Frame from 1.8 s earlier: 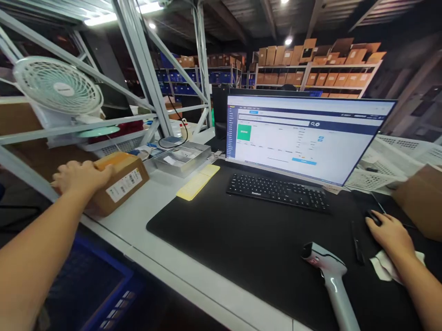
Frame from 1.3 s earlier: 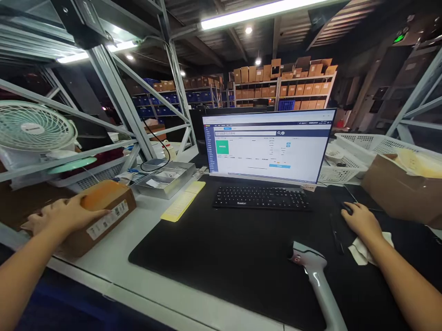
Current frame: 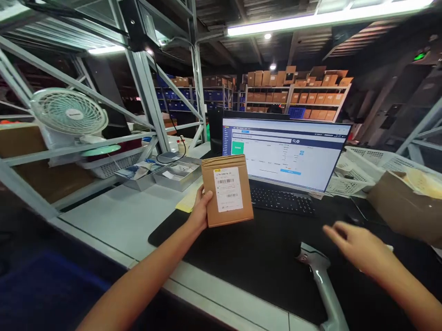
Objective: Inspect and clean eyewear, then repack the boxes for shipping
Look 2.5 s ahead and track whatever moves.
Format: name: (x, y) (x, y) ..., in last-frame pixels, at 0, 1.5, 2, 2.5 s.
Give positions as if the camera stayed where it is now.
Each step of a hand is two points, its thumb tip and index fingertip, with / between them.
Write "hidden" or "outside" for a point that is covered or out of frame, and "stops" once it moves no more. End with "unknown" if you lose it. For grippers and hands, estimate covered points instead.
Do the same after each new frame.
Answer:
small brown cardboard box with shipping label: (227, 191) (237, 211) (246, 224) (251, 214)
gray handheld barcode scanner: (321, 280) hidden outside outside
left hand: (212, 193)/(208, 186) (221, 207)/(230, 210) (227, 215)/(239, 218) (229, 219)/(233, 209)

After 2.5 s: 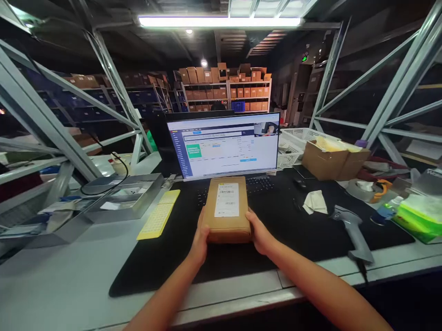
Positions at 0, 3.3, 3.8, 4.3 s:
small brown cardboard box with shipping label: (227, 210) hidden hidden (217, 221)
right hand: (247, 212)/(240, 203) (238, 235)/(232, 224) (240, 234)/(233, 222) (244, 227)/(250, 200)

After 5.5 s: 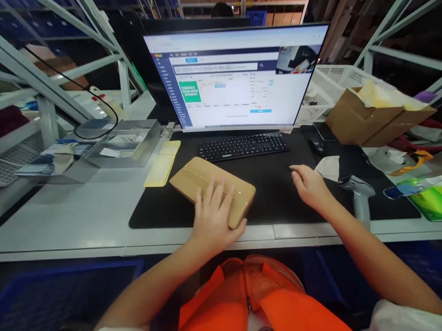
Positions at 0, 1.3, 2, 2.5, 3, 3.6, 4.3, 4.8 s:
small brown cardboard box with shipping label: (211, 188) (187, 215) (186, 198) (216, 192) (216, 190) (214, 186) (172, 210) (247, 190)
black utility knife: hidden hidden (241, 184) (273, 218) (259, 208) (269, 176) (246, 192) (247, 203)
left hand: (242, 218)/(235, 188) (164, 228)/(162, 206) (143, 186)/(154, 183) (178, 170)/(182, 164) (241, 210)/(234, 198) (241, 211)/(235, 200) (182, 240)/(141, 235) (238, 221)/(215, 197)
right hand: (293, 174)/(288, 168) (238, 164)/(236, 165) (240, 181)/(239, 193) (271, 220)/(264, 218) (270, 206)/(260, 200) (280, 177)/(273, 172) (260, 191)/(253, 184) (262, 201)/(253, 193)

